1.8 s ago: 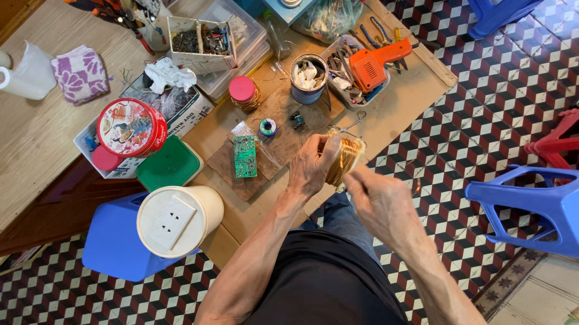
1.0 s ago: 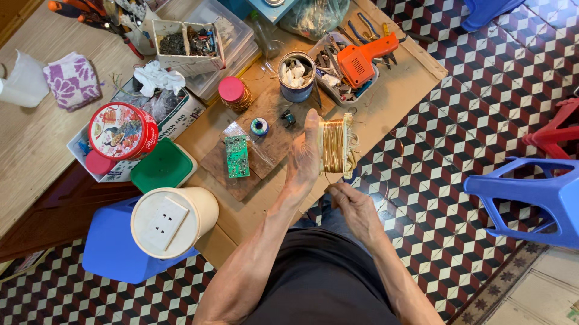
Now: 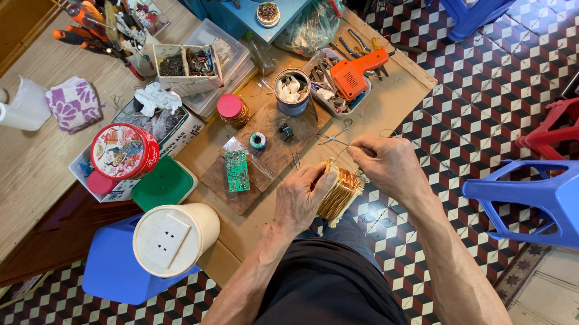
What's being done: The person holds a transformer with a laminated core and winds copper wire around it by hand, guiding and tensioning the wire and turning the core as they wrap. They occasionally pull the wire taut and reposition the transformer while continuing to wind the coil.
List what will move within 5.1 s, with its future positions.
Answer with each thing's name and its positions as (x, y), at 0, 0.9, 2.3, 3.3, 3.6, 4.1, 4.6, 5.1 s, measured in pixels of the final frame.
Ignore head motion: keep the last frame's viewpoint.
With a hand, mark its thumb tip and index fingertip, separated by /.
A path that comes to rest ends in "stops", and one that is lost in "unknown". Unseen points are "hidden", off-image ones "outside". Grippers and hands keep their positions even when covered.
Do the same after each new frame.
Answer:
transformer bobbin with copper winding: (339, 194) (349, 159) (429, 158) (427, 173) (417, 165) (406, 136) (409, 137) (401, 127)
loose copper wire strand: (345, 149) hidden (406, 123) (423, 129) (425, 139) hidden hidden hidden
left hand: (333, 176)/(328, 166) (340, 137)/(332, 145) (401, 127)/(409, 151) (415, 148)/(410, 153) (412, 144)/(401, 150) (398, 121)/(384, 139) (397, 119)/(393, 140) (385, 106)/(391, 124)
right hand: (354, 150)/(351, 146) (346, 182)/(349, 190) (420, 123)/(408, 120) (429, 121)/(424, 125) (433, 135)/(430, 141) (419, 150)/(415, 144) (424, 154)/(420, 143) (419, 145)/(419, 146)

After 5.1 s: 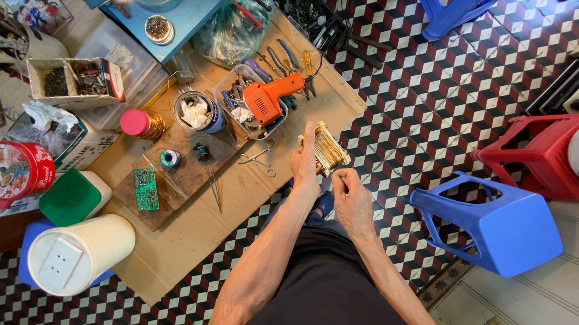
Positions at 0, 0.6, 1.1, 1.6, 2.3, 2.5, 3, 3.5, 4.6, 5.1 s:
transformer bobbin with copper winding: (327, 150) (307, 155) (310, 188) (345, 175) (318, 159) (341, 165) (358, 178) (331, 190) (304, 204) (302, 221)
loose copper wire strand: hidden (322, 176) (329, 181) (375, 164) (386, 57) (361, 49) (332, 51) (340, 63) (325, 184) (312, 212)
left hand: (310, 128)/(320, 145) (280, 137)/(307, 140) (286, 166)/(317, 173) (321, 159)/(342, 159) (290, 143)/(325, 132) (312, 146)/(339, 141) (366, 182)/(343, 154) (342, 201)/(324, 165) (311, 200)/(303, 184) (315, 223)/(301, 209)
right hand: (335, 176)/(337, 176) (324, 183)/(323, 181) (335, 188)/(333, 186) (383, 152)/(383, 153) (394, 49)/(391, 54) (368, 41)/(364, 44) (339, 36)/(337, 36) (345, 55)/(347, 52) (334, 181)/(337, 177) (319, 214)/(319, 208)

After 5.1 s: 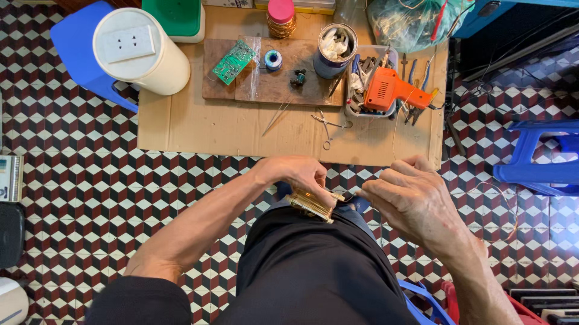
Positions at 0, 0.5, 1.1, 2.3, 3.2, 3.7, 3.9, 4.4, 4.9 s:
transformer bobbin with copper winding: (314, 200) (305, 200) (291, 173) (290, 171) (287, 181) (255, 197) (255, 199) stops
loose copper wire strand: (358, 192) (407, 173) (384, 152) (346, 121) (355, 142) (314, 172) (312, 167) (311, 167) (307, 171)
left hand: (328, 208)/(317, 191) (313, 198)/(319, 188) (305, 177)/(296, 170) (296, 165)/(304, 163) (286, 193)/(299, 155) (254, 211)/(268, 179) (253, 211)/(272, 181) (258, 208)/(270, 184) (263, 203)/(266, 184)
right hand: (363, 199)/(368, 194) (312, 190)/(317, 187) (313, 166)/(318, 160) (304, 133)/(309, 133) (295, 164)/(302, 165) (272, 187)/(277, 186) (271, 186)/(274, 185) (269, 186)/(273, 187) (267, 188)/(271, 188)

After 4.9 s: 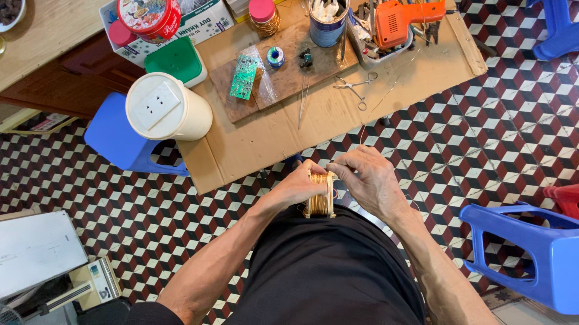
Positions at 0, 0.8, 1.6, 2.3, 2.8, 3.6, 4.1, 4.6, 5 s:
transformer bobbin with copper winding: (319, 194) (321, 200) (325, 195) (303, 98) (305, 98) (286, 81) (291, 76) (299, 77) (289, 84)
loose copper wire strand: (363, 134) (361, 134) (356, 154) (354, 104) (337, 110) (341, 109) (359, 132) (372, 113) (384, 126)
left hand: (330, 189)/(323, 173) (325, 203)/(322, 179) (335, 191)/(320, 176) (292, 80)/(310, 86) (297, 75)/(308, 83) (266, 58)/(276, 61) (277, 55)/(285, 59) (283, 52)/(289, 56) (270, 63)/(281, 64)
right hand: (333, 168)/(336, 167) (329, 160)/(335, 163) (333, 163)/(336, 174) (327, 120)/(320, 122) (331, 113)/(325, 120) (388, 132)/(361, 135) (383, 157)/(372, 142) (383, 152)/(399, 112) (430, 140)/(422, 130)

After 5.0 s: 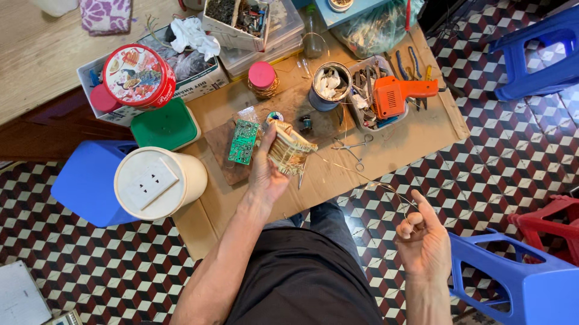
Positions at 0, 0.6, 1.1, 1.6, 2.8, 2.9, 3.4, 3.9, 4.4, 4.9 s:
transformer bobbin with copper winding: (289, 149) (274, 171) (261, 210) (208, 272) (242, 197) (251, 195) (287, 175) (299, 186) (310, 199) (307, 197)
loose copper wire strand: (380, 185) (400, 174) (394, 198) (373, 185) (292, 205) (298, 203) (323, 197) (314, 158) (310, 158) (309, 153)
left hand: (271, 130)/(280, 127) (261, 155)/(268, 151) (242, 197)/(249, 192) (178, 274)/(185, 258) (230, 184)/(237, 176) (238, 179)/(241, 171) (301, 170)/(267, 153) (302, 176)/(269, 153) (310, 190)/(285, 157) (306, 187)/(285, 155)
right hand: (426, 205)/(417, 192) (419, 210)/(431, 194) (465, 185)/(452, 200) (450, 149)/(448, 162) (300, 207)/(298, 206) (307, 205)/(306, 207) (328, 194)/(334, 200) (320, 161)/(320, 153) (316, 159)/(318, 153) (318, 150)/(313, 153)

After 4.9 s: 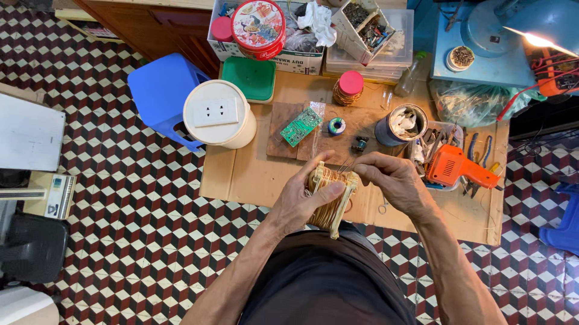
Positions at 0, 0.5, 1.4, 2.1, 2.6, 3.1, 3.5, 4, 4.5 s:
transformer bobbin with copper winding: (331, 199) (326, 190) (326, 189) (322, 193) (324, 145) (328, 147) (333, 170) (334, 186) (317, 152)
loose copper wire strand: (351, 167) (361, 161) (351, 153) (348, 170) (345, 180) (357, 176) (363, 147) (354, 156) (345, 177)
left hand: (338, 188)/(332, 155) (335, 188)/(321, 147) (335, 185)/(322, 149) (326, 189)/(318, 148) (319, 119)/(317, 118) (339, 135)/(318, 111) (346, 163)/(329, 127) (344, 193)/(332, 141) (307, 128)/(312, 117)
right hand: (361, 169)/(354, 169) (371, 165)/(369, 158) (359, 154)/(358, 149) (348, 173)/(344, 179) (349, 188)/(340, 188) (365, 179)/(359, 183) (369, 152)/(375, 145) (362, 155)/(361, 150) (351, 183)/(343, 178)

